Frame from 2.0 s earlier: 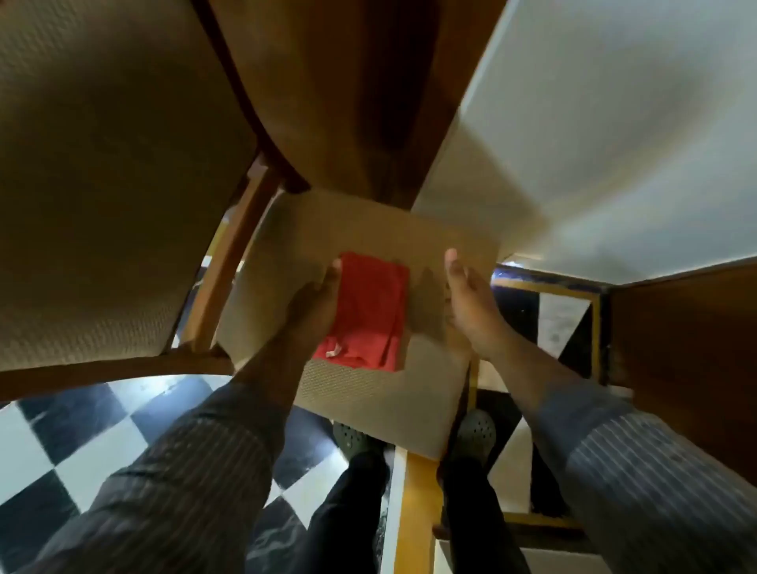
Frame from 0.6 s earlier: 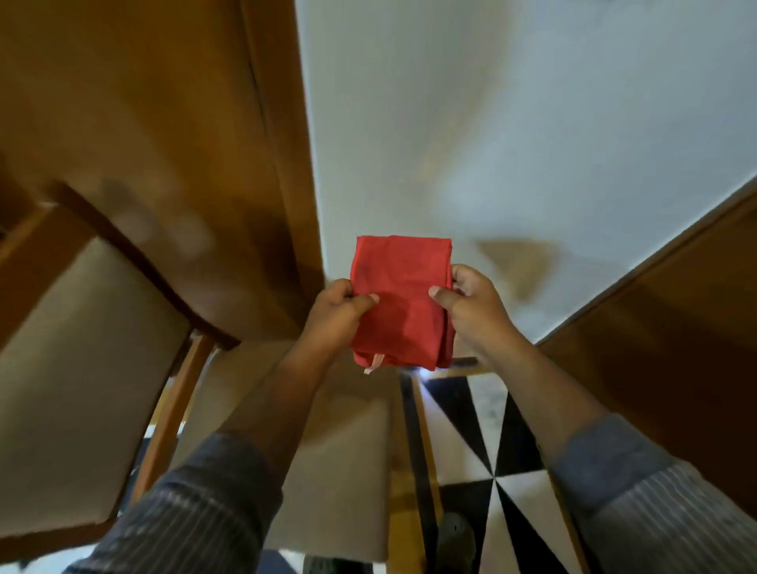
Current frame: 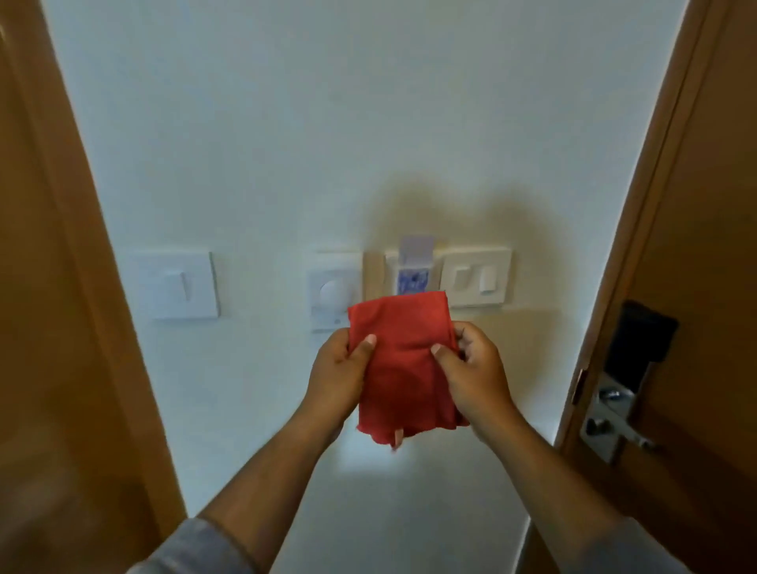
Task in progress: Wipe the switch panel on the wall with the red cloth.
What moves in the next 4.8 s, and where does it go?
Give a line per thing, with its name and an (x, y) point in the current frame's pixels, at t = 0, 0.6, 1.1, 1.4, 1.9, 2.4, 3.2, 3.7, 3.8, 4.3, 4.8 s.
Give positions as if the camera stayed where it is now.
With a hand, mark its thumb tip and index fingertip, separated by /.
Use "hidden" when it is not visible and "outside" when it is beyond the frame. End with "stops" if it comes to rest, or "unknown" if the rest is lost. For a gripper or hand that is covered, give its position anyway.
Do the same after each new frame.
red cloth: (403, 365) (421, 300) (427, 296) (418, 288) (416, 284) (420, 282) (420, 297) (423, 293) (426, 288) (420, 288) (428, 285)
left hand: (370, 331)/(375, 328) (393, 275)/(386, 284) (369, 205)/(340, 194) (371, 198)/(357, 126) (371, 197)/(356, 126) (372, 197)/(357, 126) (367, 193)/(339, 120) (368, 187)/(317, 110) stops
right hand: (435, 345)/(431, 332) (439, 299)/(440, 274) (396, 298)/(423, 271) (377, 300)/(384, 256) (378, 282)/(400, 239) (381, 282)/(397, 240) (384, 308)/(375, 275) (385, 303)/(381, 268) (387, 294)/(390, 256) (378, 292)/(383, 254) (389, 281)/(410, 238)

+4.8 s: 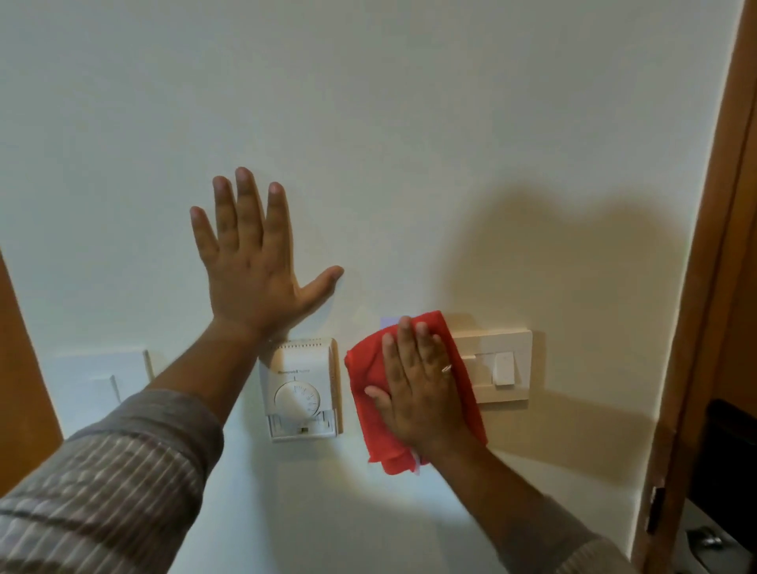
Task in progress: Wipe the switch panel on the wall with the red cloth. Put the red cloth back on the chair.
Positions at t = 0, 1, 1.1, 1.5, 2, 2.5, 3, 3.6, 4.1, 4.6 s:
red cloth: (409, 393) (423, 397) (414, 399) (428, 411) (426, 411) (424, 400) (431, 412) (429, 399) (390, 409) (278, 568)
left hand: (337, 260)/(268, 182) (334, 264)/(268, 184) (336, 263)/(269, 183) (333, 263)/(268, 183) (335, 263)/(268, 183) (336, 265)/(268, 182) (335, 264)/(269, 181) (334, 268)/(270, 186) (378, 451)/(343, 390) (265, 511)/(284, 466)
right hand: (368, 376)/(391, 323) (380, 390)/(386, 341) (373, 383)/(399, 332) (391, 412)/(372, 380) (384, 407)/(389, 359) (383, 398)/(377, 355) (394, 413)/(377, 383) (387, 396)/(381, 355) (386, 359)/(381, 327) (316, 450)/(305, 456)

